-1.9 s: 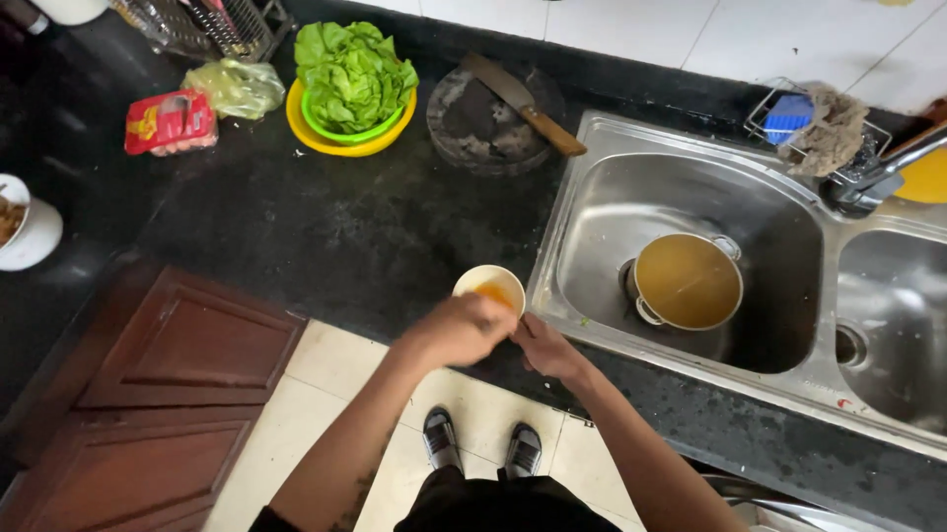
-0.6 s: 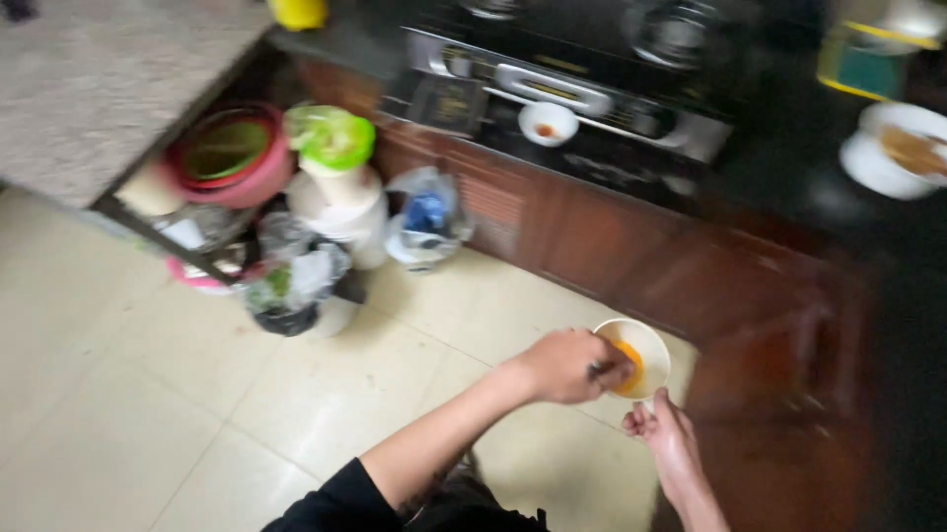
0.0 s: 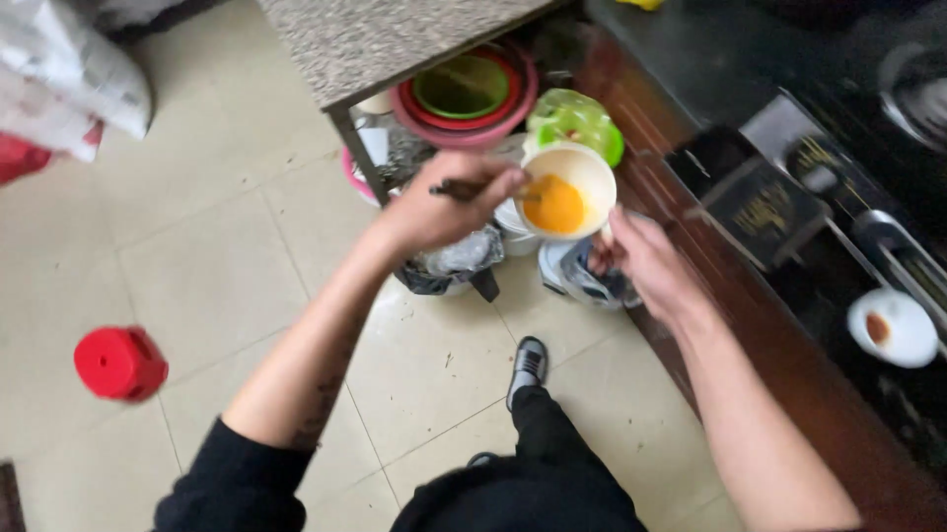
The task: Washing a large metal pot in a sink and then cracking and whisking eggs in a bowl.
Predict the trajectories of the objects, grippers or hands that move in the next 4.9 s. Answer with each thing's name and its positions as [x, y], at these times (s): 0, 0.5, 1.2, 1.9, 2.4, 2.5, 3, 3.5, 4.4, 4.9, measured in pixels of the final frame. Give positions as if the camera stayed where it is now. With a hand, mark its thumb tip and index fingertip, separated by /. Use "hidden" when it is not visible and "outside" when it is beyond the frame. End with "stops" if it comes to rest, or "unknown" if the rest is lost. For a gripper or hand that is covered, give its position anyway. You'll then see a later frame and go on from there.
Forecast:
cream mug with beaten egg: [565, 191] [449, 1] outside [549, 202] [707, 518] outside outside outside outside outside
pair of dark chopsticks: [476, 189] [367, 5] outside [509, 176] outside outside outside outside outside outside
left hand: [523, 177]/[536, 184] outside outside [527, 180]/[522, 188] outside outside outside outside outside outside
right hand: [616, 204]/[603, 239] outside/[503, 31] outside/[473, 25] [572, 231]/[552, 253] outside outside outside outside outside outside

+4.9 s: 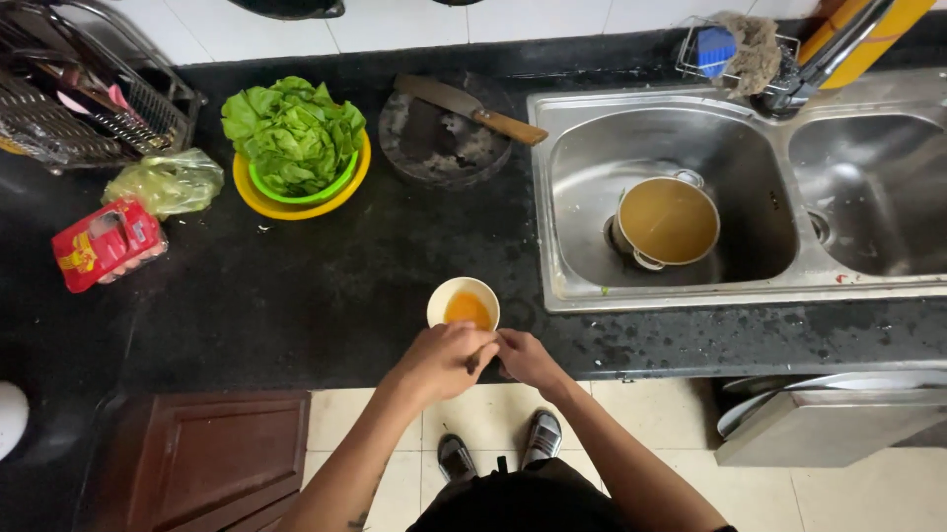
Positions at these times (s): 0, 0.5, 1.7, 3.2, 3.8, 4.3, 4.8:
pair of dark chopsticks: [473, 358] [449, 335] [457, 327] [453, 330] [467, 348] [440, 320] [451, 338]
left hand: [481, 352]/[484, 352] [484, 337]/[486, 339] [485, 319]/[485, 335] [482, 324]/[483, 336] [479, 337]/[481, 344] [480, 324]/[480, 339] [477, 316]/[480, 319]

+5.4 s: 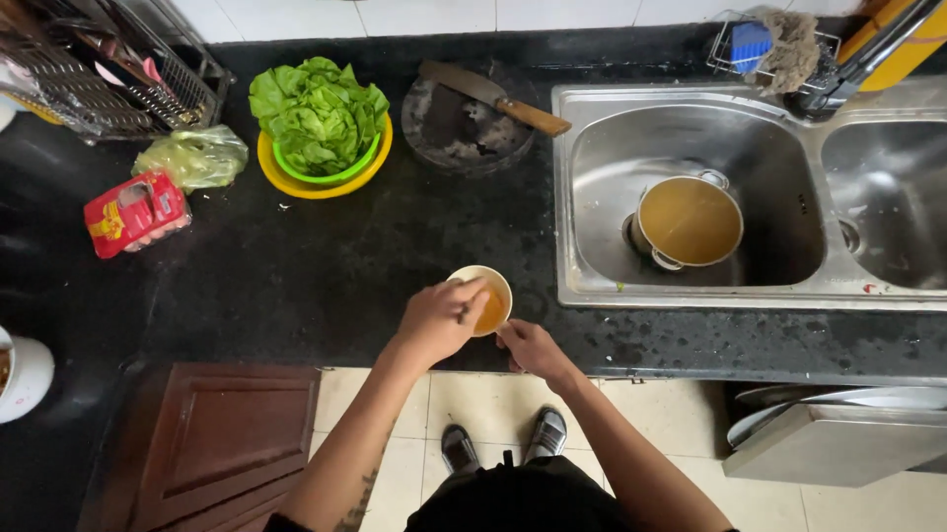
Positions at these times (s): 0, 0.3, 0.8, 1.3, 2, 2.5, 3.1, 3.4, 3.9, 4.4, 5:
pair of dark chopsticks: [463, 310] [480, 349] [464, 323] [462, 311] [470, 335] [463, 320] [466, 335] [445, 298] [454, 315] [462, 323] [465, 337]
left hand: [495, 315]/[496, 320] [495, 330]/[496, 335] [501, 320]/[504, 325] [493, 310]/[494, 316] [493, 315]/[488, 327] [495, 315]/[496, 328] [488, 316]/[491, 323] [488, 308]/[491, 320] [488, 304]/[484, 317] [488, 314]/[486, 327] [476, 317]/[479, 331]

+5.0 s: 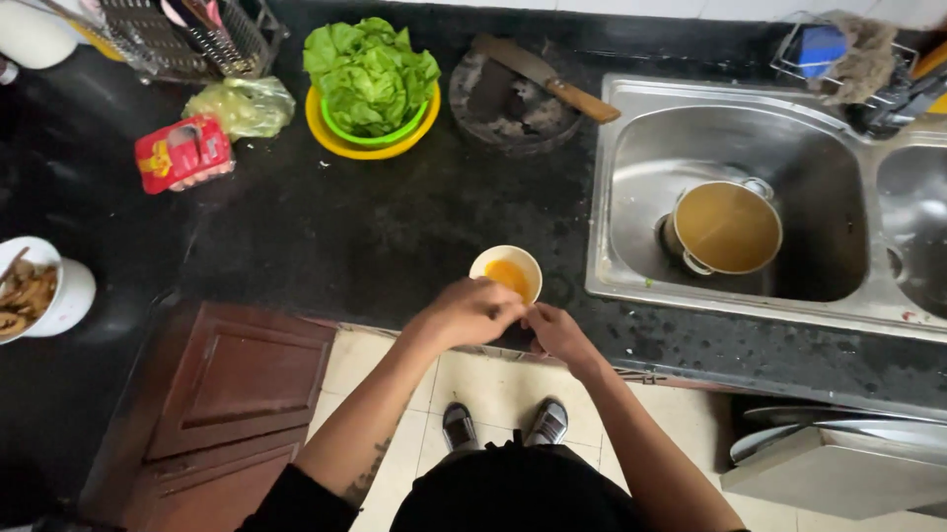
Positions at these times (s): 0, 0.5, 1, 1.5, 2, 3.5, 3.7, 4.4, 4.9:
pair of dark chopsticks: [494, 310] [480, 282] [483, 288] [499, 315] [490, 274] [490, 276] [486, 278] [492, 270] [491, 302]
left hand: [508, 292]/[508, 307] [520, 289]/[519, 302] [517, 282]/[522, 279] [519, 299]/[513, 312] [520, 292]/[514, 306] [515, 284]/[509, 297] [519, 280]/[514, 298] [519, 277]/[511, 284] [513, 285]/[506, 301]

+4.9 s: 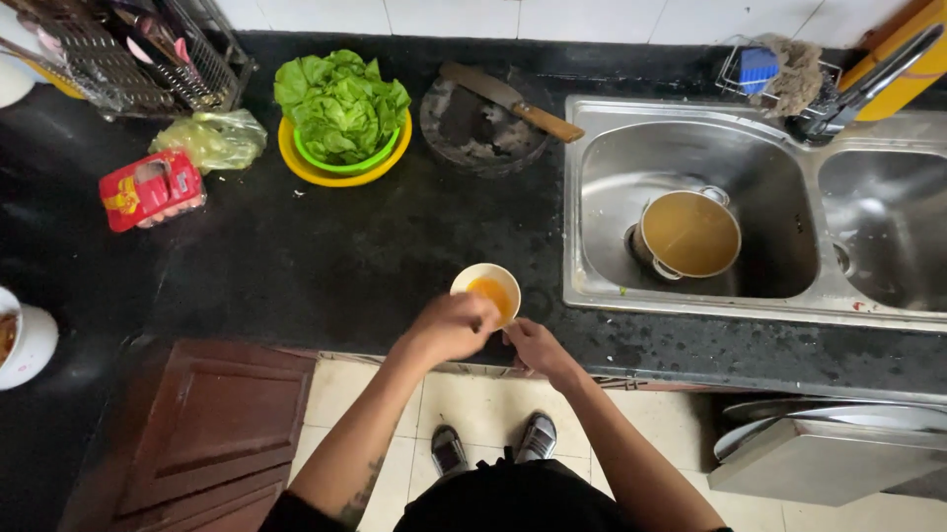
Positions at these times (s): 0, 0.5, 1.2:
pair of dark chopsticks: [476, 322] [474, 309] [466, 294]

